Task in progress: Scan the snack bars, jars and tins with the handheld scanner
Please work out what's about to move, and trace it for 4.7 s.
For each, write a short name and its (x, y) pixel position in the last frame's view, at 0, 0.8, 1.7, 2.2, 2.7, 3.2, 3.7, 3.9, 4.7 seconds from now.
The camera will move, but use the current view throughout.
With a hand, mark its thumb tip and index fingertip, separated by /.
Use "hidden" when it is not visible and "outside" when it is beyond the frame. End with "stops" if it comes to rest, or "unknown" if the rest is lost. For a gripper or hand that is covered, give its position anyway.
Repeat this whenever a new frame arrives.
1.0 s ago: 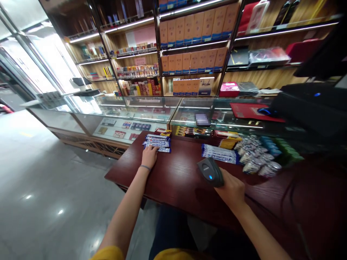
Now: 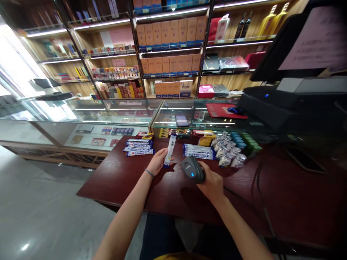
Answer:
handheld barcode scanner: (193, 170) (203, 166) (241, 162) (241, 163) (237, 162) (217, 160) (190, 167) (185, 172) (186, 174)
blue and white snack bar: (170, 149) (173, 147) (203, 157) (203, 153) (203, 154) (198, 156) stops
blue and white snack bar: (140, 152) (140, 152) (140, 152) (140, 152) (140, 152) (140, 152) (140, 152) (142, 152) (155, 155)
left hand: (169, 150)/(171, 149) (171, 152)/(172, 146) (197, 159)/(201, 159) (198, 156)/(201, 157) (199, 157)/(203, 153) (169, 154)/(171, 145) (139, 154)/(140, 148) (140, 155)/(140, 150) (155, 153)/(157, 154)
right hand: (199, 173)/(198, 162) (207, 169)/(209, 162) (232, 164)/(248, 162) (233, 164)/(247, 163) (230, 164)/(243, 162) (216, 165)/(224, 159) (196, 172)/(195, 163) (193, 176)/(190, 167) (194, 177)/(191, 167)

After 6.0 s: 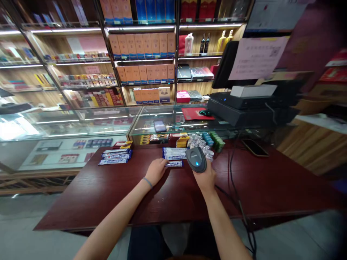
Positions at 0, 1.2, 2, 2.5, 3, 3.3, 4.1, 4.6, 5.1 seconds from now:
handheld barcode scanner: (196, 160) (203, 159) (179, 162) (175, 164) (175, 165) (177, 166) (171, 171) (182, 164) (199, 159)
blue and white snack bar: (172, 164) (181, 159) (168, 160) hidden hidden hidden hidden hidden hidden
yellow and brown snack pack: (124, 144) (124, 144) (125, 144) (125, 145) (128, 140) (141, 142) (149, 151) (153, 147) (178, 134)
left hand: (166, 167)/(169, 164) (177, 161)/(180, 159) (129, 150)/(132, 143) (122, 149)/(127, 144) (122, 145)/(124, 140) (138, 145)/(139, 145) (150, 154)/(147, 152) (152, 149)/(152, 147) (175, 138)/(178, 133)
right hand: (195, 164)/(201, 158) (198, 163)/(207, 158) (182, 165)/(183, 160) (179, 168)/(178, 162) (180, 168)/(179, 161) (180, 169)/(180, 161) (178, 174)/(175, 168) (186, 167)/(188, 161) (199, 161)/(205, 156)

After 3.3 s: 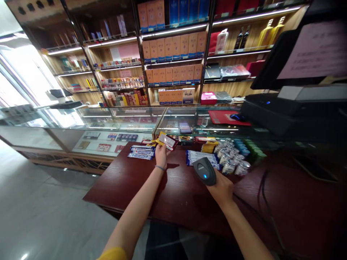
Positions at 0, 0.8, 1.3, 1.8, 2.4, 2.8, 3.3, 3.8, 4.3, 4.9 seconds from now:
handheld barcode scanner: (204, 172) (198, 176) (211, 171) (233, 168) (242, 168) (236, 167) (214, 167) (195, 170) (197, 173) (192, 175)
yellow and brown snack pack: (166, 142) (173, 151) (179, 148) (207, 138) stops
blue and white snack bar: (141, 156) (141, 156) (141, 156) (141, 156) (141, 156) (141, 156) (141, 156) (141, 156) (141, 155) (166, 157)
left hand: (165, 144)/(165, 144) (175, 155)/(172, 152) (178, 150)/(177, 148) (203, 142)/(207, 137) (210, 144)/(214, 141) (200, 146)/(204, 138) (156, 149)/(159, 142) (145, 152)/(147, 145) (146, 152)/(149, 147) (166, 157)/(166, 153)
right hand: (209, 176)/(209, 167) (206, 181)/(203, 173) (216, 175)/(218, 168) (233, 171)/(241, 167) (239, 169)/(249, 167) (235, 170)/(244, 167) (216, 170)/(219, 164) (201, 174)/(198, 166) (202, 175)/(199, 168) (200, 179)/(196, 169)

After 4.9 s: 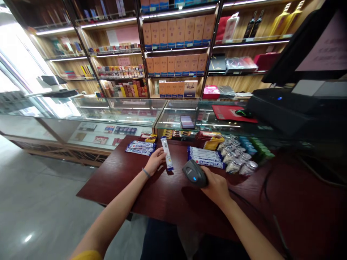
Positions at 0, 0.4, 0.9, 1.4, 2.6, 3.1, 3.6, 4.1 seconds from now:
handheld barcode scanner: (195, 174) (195, 175) (203, 168) (235, 159) (230, 161) (202, 166) (193, 173) (196, 173)
blue and white snack bar: (167, 154) (169, 154) (172, 153) (207, 167) (209, 166) stops
blue and white snack bar: hidden hidden (138, 151) (138, 151) (138, 151) (138, 151) (140, 152) (156, 148)
left hand: (168, 153)/(167, 150) (166, 155)/(169, 151) (170, 155)/(170, 153) (201, 170)/(200, 170) (200, 161)/(201, 158) (152, 152)/(154, 143) (141, 151)/(146, 145) (153, 150)/(155, 147)
right hand: (203, 179)/(200, 167) (204, 180)/(199, 171) (210, 174)/(210, 165) (232, 165)/(242, 160) (228, 166)/(237, 161) (207, 173)/(207, 163) (201, 178)/(197, 168) (203, 177)/(201, 167)

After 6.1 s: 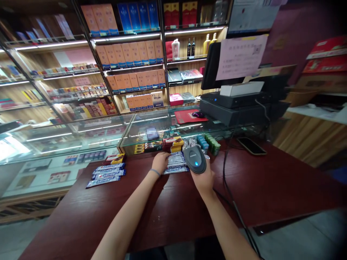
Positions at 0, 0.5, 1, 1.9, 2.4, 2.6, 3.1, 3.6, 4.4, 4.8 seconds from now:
handheld barcode scanner: (195, 160) (193, 160) (167, 173) (153, 190) (154, 189) (153, 190) (154, 190) (166, 177) stops
blue and white snack bar: hidden hidden hidden (113, 173) (119, 172) (119, 172) (119, 175) (123, 158) (146, 164) (144, 165)
blue and white snack bar: (103, 181) (103, 181) (103, 181) (103, 181) (109, 181) (111, 180) (110, 182) stops
left hand: (168, 158)/(172, 155) (162, 158)/(166, 154) (125, 172)/(128, 164) (109, 181)/(110, 176) (112, 181)/(114, 174) (113, 180)/(113, 174) (112, 179)/(114, 178) (121, 163)/(122, 158) (145, 169)/(146, 164) (143, 168)/(145, 164)
right hand: (192, 163)/(201, 156) (191, 164)/(197, 157) (172, 177)/(171, 170) (161, 191)/(154, 182) (162, 190)/(155, 182) (161, 191)/(155, 182) (162, 190)/(155, 181) (170, 179)/(168, 173) (172, 181)/(170, 170) (172, 179)/(172, 171)

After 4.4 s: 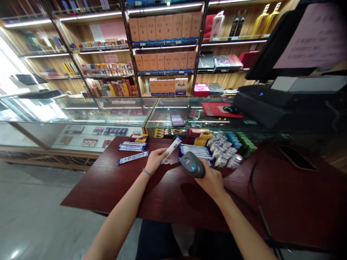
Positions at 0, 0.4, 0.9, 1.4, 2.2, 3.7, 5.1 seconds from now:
handheld barcode scanner: (191, 165) (193, 164) (221, 155) (226, 155) (207, 160) (184, 173) (227, 154)
blue and white snack bar: (171, 149) (169, 150) (190, 149) (199, 148) hidden hidden hidden
blue and white snack bar: (133, 157) (133, 157) (133, 157) (133, 157) (133, 157) (161, 155) (198, 151)
left hand: (170, 153)/(171, 149) (169, 151)/(169, 148) (182, 153)/(186, 150) (190, 149)/(195, 148) (145, 153)/(146, 147) (163, 161)/(163, 150) (192, 152)/(197, 152)
right hand: (197, 171)/(197, 160) (198, 169)/(199, 161) (218, 160)/(226, 155) (221, 159)/(233, 155) (207, 165)/(212, 158) (192, 178)/(188, 168) (224, 159)/(234, 155)

